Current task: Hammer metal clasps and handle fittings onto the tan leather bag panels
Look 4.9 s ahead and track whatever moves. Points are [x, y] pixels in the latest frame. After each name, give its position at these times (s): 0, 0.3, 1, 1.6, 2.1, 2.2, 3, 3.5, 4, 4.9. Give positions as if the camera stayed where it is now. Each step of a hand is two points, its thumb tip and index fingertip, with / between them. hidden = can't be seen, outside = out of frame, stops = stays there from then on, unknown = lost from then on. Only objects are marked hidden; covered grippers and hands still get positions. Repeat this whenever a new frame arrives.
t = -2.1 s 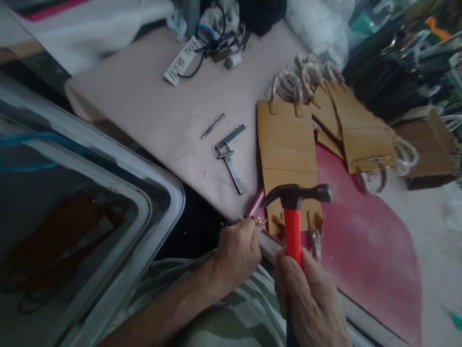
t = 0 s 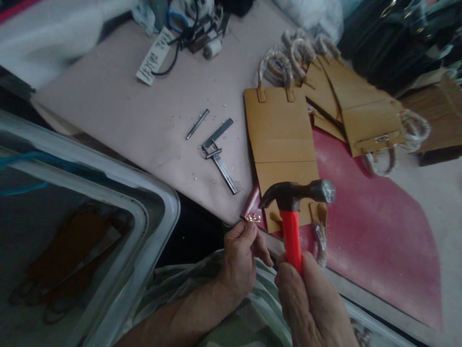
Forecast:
claw hammer with red and black handle: [292, 253] [286, 253] [279, 252] [280, 252] [291, 251] [305, 251] [301, 263] [291, 260] [292, 257] [301, 252]
right hand: [277, 262]/[269, 256] [276, 262]/[265, 249] [272, 262]/[263, 263] [277, 256]/[261, 247] [280, 258]/[276, 264] [285, 257]/[280, 263] [287, 267]/[288, 271] [282, 266]/[282, 250] [290, 263]/[286, 251] [300, 257]/[294, 257]

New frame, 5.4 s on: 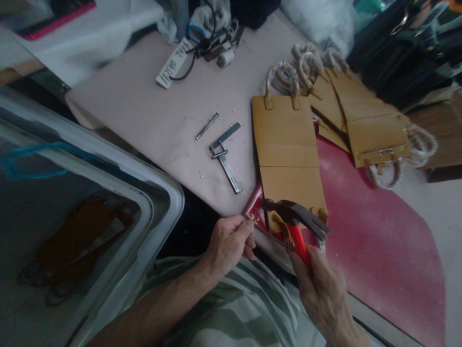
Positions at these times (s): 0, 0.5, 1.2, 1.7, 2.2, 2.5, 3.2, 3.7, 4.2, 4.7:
claw hammer with red and black handle: [302, 254] [299, 266] [361, 289] [362, 264] [358, 265] stops
small gold metal clasp: [252, 218] [247, 218] [253, 226] [281, 234] [286, 232] [307, 221] [311, 215] [308, 213] [304, 213] [304, 212]
left hand: [254, 219]/[252, 239] [248, 222]/[250, 237] [258, 230]/[257, 233] [276, 237]/[279, 237] [282, 231]/[282, 231] [305, 221]/[302, 224] [308, 212]/[307, 217] [305, 211]/[305, 216] [303, 212]/[300, 216] [303, 214]/[297, 217]
right hand: [296, 253]/[294, 259] [291, 267]/[289, 276] [350, 278]/[337, 285] [369, 260]/[357, 255] [359, 257]/[355, 251] [359, 258]/[354, 249] [360, 258]/[352, 249] [359, 258]/[351, 249] [357, 257]/[350, 249] [361, 259]/[350, 249]

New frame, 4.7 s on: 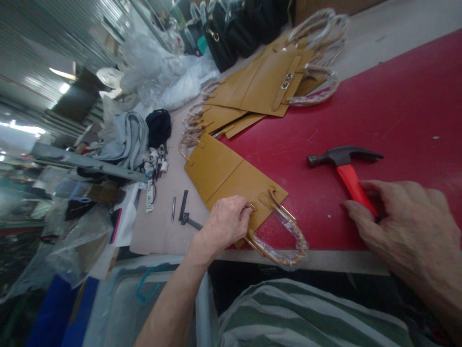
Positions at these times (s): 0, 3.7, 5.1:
small gold metal clasp: [250, 205] [87, 213] hidden
tan leather bag panel without clasp: [227, 179] [227, 179] outside
left hand: [248, 209]/[249, 214] [170, 180]/[172, 178] unknown

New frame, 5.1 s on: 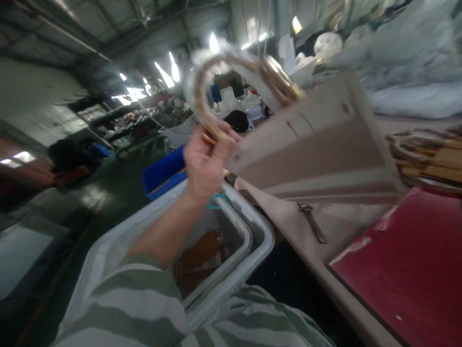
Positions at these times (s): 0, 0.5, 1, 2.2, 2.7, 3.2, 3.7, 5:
tan leather bag panel without clasp: [314, 149] [168, 204] hidden hidden hidden hidden hidden hidden
metal punch tool with white band: [313, 224] [313, 224] [313, 224] [313, 224] [313, 224] [313, 224] [313, 224] [332, 226]
left hand: [230, 131]/[224, 128] [151, 176]/[143, 175] [355, 217]/[357, 218] outside outside outside [304, 223]/[318, 232] [347, 242]/[340, 234]

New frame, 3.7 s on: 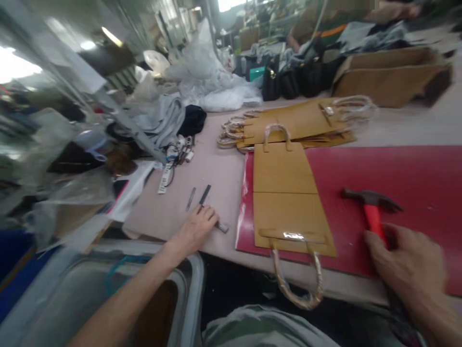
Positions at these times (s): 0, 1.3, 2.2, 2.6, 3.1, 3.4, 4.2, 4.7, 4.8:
tan leather bag panel with metal clasp: [287, 194] [287, 194] [287, 194] [292, 208] [292, 211] [289, 213] stops
metal punch tool with white band: [217, 222] [220, 213] [233, 226] [243, 232] [241, 229] [238, 231] [247, 232] [250, 226] [249, 227]
left hand: [206, 224]/[220, 222] [233, 219]/[229, 214] [249, 235]/[246, 229] [260, 241]/[258, 236] [258, 241]/[259, 235] [255, 243]/[255, 236] [257, 246]/[261, 238] [259, 242]/[264, 235] [259, 242]/[264, 235]

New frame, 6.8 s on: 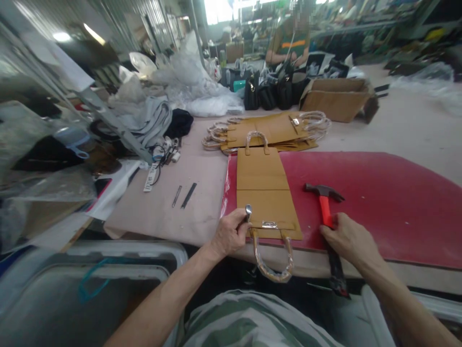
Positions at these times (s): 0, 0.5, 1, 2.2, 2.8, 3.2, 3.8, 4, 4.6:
claw hammer with red and black handle: [328, 227] [361, 207] hidden [347, 240] stops
metal punch tool with white band: [248, 214] [249, 214] [248, 217] [247, 207] [258, 204] [258, 201] [254, 200] [254, 201] [261, 204]
left hand: [247, 224]/[251, 220] [245, 225]/[253, 220] [245, 224]/[252, 221] [261, 216]/[261, 213] [273, 212]/[271, 212] [271, 209]/[270, 209] [267, 209]/[267, 210] [268, 211]/[268, 212] [273, 216]/[274, 214]
right hand: [322, 224]/[330, 224] [331, 207]/[333, 222] unknown

